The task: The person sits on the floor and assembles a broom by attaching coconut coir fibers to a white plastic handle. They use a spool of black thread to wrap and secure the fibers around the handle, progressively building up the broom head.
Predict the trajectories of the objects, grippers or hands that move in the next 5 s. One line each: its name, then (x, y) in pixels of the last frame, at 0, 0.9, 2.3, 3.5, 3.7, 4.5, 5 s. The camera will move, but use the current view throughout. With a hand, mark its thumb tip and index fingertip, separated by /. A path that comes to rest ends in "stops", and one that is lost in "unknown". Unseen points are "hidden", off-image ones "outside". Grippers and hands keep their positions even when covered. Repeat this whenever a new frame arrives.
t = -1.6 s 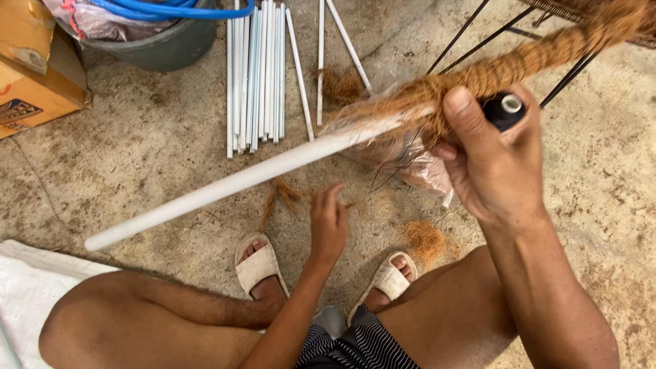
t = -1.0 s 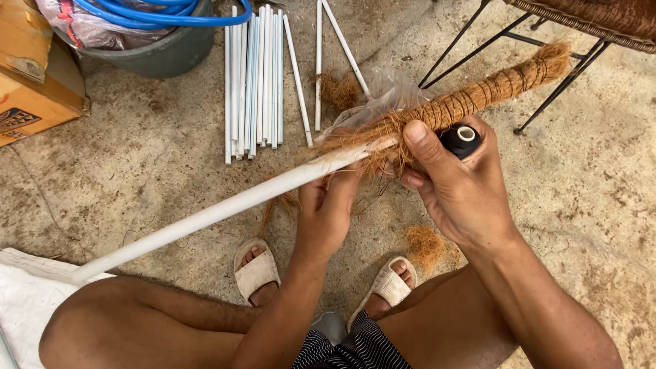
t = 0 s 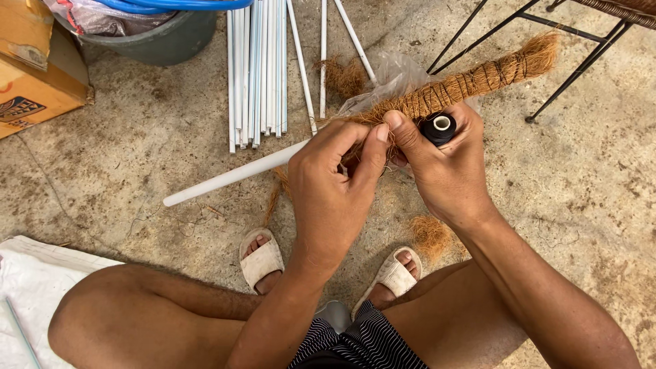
white plastic handle wrapped with coconut coir: (367, 121) (370, 126) (379, 122) (370, 153) (353, 159) (314, 160) (340, 179)
spool of black thread: (438, 128) (447, 125) (462, 119) (456, 135) (453, 137) (437, 146) (419, 165)
left hand: (382, 134)/(380, 144) (319, 140)/(324, 124) (366, 228)/(383, 240) (365, 145)/(378, 121) (364, 138)/(366, 110) (312, 152)/(329, 124) (324, 169)/(356, 192)
right hand: (392, 120)/(405, 143) (401, 117)/(423, 152) (419, 108)/(438, 143) (421, 134)/(412, 127) (386, 108)/(379, 106) (411, 135)/(410, 168) (383, 168)/(374, 152)

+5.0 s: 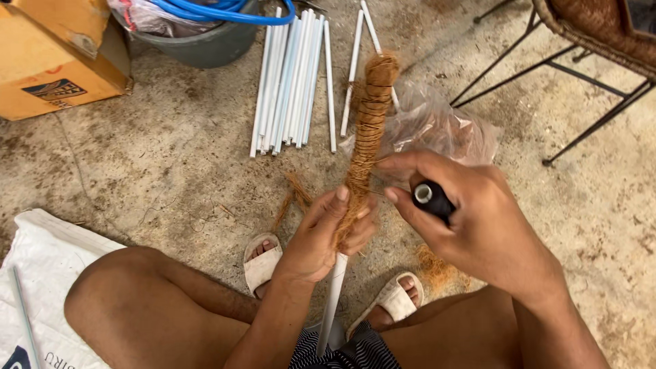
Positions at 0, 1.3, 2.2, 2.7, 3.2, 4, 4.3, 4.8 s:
white plastic handle wrapped with coconut coir: (354, 203) (384, 221) (397, 210) (376, 207) (374, 207) (380, 203) (376, 205) (363, 198)
spool of black thread: (433, 200) (412, 166) (491, 204) (451, 207) (416, 182) (410, 175) (406, 175) (421, 170)
left hand: (340, 191)/(367, 217) (419, 226)/(396, 234) (394, 211)/(419, 199) (369, 197)/(388, 221) (352, 194)/(377, 209) (379, 212)/(384, 203) (350, 204)/(371, 198) (361, 198)/(386, 202)
right hand: (397, 198)/(391, 182) (370, 166)/(374, 181) (498, 181)/(473, 188) (419, 182)/(409, 182) (380, 177)/(388, 189) (375, 191)/(407, 207) (374, 194)/(411, 211) (382, 163)/(385, 145)

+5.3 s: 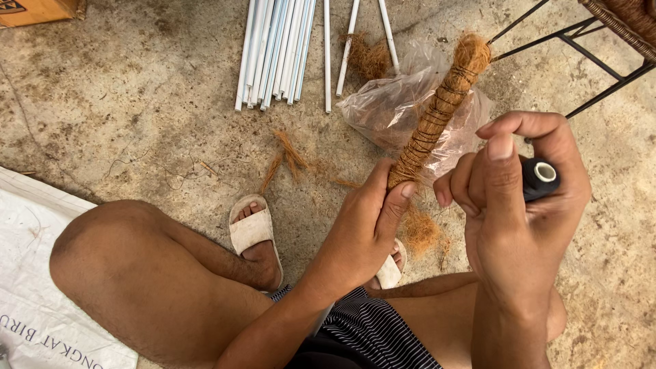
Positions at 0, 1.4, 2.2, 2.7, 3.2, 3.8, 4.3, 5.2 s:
white plastic handle wrapped with coconut coir: (402, 179) (399, 177) (392, 177) (387, 173) (386, 172) (386, 170) (378, 169) (375, 169)
spool of black thread: (537, 178) (519, 160) (504, 121) (496, 128) (496, 123) (491, 121) (427, 187) (418, 191)
left hand: (411, 188)/(413, 178) (391, 184)/(406, 184) (392, 189)/(407, 180) (381, 186)/(395, 164) (384, 184)/(399, 174) (380, 185)/(386, 160) (382, 188)/(392, 171) (371, 182)/(389, 172)
right hand: (495, 139)/(484, 139) (460, 110)/(492, 74) (450, 94)/(463, 74) (443, 99)/(452, 82) (442, 96)/(451, 80) (438, 94)/(445, 80) (394, 189)/(397, 172) (393, 194)/(393, 169)

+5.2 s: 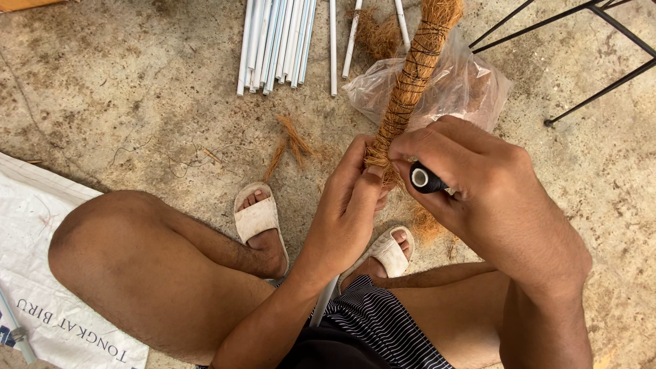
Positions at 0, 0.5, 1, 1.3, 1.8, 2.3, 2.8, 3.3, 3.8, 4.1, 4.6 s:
white plastic handle wrapped with coconut coir: (379, 154) (381, 153) (385, 153) (383, 154) (393, 166) (382, 169) (391, 182) (395, 170) (403, 162) (403, 161) (399, 159)
spool of black thread: (426, 178) (426, 181) (426, 178) (484, 150) (532, 123) (477, 117) (465, 115) (467, 122) (464, 120) (466, 122) (456, 121)
left hand: (375, 168)/(395, 156) (363, 170)/(379, 138) (364, 159)/(371, 138) (371, 155)/(387, 151) (378, 172)/(400, 155) (356, 166)/(385, 188) (373, 197)/(383, 225) (378, 180)/(382, 209) (388, 171)/(406, 164) (387, 171)/(384, 154) (380, 162)/(391, 189)
right hand: (399, 182)/(399, 154) (397, 189)/(390, 156) (397, 184)/(386, 159) (430, 139)/(441, 124) (488, 108)/(482, 104) (448, 107)/(440, 106) (436, 123)/(436, 123) (432, 133)/(404, 122) (429, 126)/(411, 126) (428, 125)/(410, 124) (417, 123)/(412, 135)

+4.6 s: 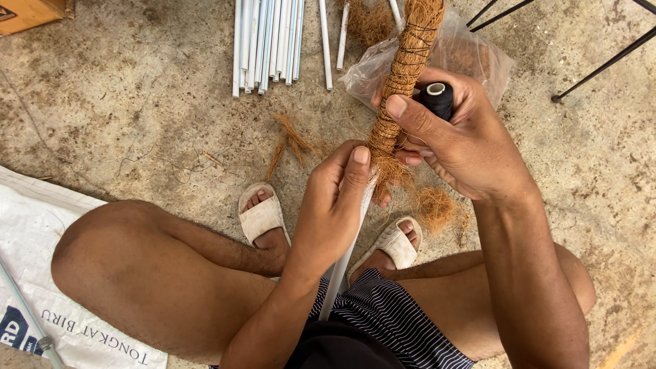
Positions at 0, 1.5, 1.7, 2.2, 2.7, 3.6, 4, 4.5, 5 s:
white plastic handle wrapped with coconut coir: (381, 147) (378, 146) (373, 142) (384, 145) (398, 139) stops
spool of black thread: (435, 100) (490, 114) (473, 109) (475, 94) (457, 92) (456, 92) (452, 91) stops
left hand: (363, 151)/(378, 178) (356, 153)/(394, 159) (351, 146)/(393, 147) (358, 149)/(401, 163) (359, 167)/(391, 141) (405, 163)/(401, 128) (387, 156)/(388, 126) (390, 146)/(385, 144) (386, 141)/(385, 134)
right hand: (394, 107)/(392, 120) (446, 93)/(432, 90) (436, 93)/(418, 68) (442, 72)/(417, 71) (404, 105)/(416, 120) (401, 101)/(400, 112) (403, 96)/(403, 111) (405, 91)/(405, 108) (406, 89)/(406, 106)

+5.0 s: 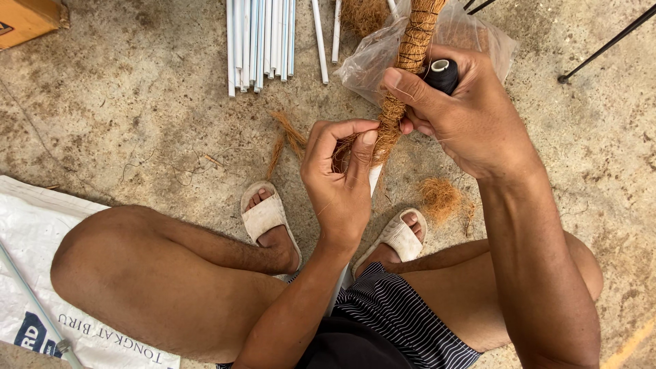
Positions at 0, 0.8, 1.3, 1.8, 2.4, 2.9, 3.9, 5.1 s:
left hand: (375, 135)/(374, 128) (377, 128)/(367, 130) (376, 131)/(369, 123) (408, 165)/(363, 118) (372, 139)/(374, 137) (368, 132)/(372, 131) (373, 144)/(366, 137) (377, 142)/(368, 140)

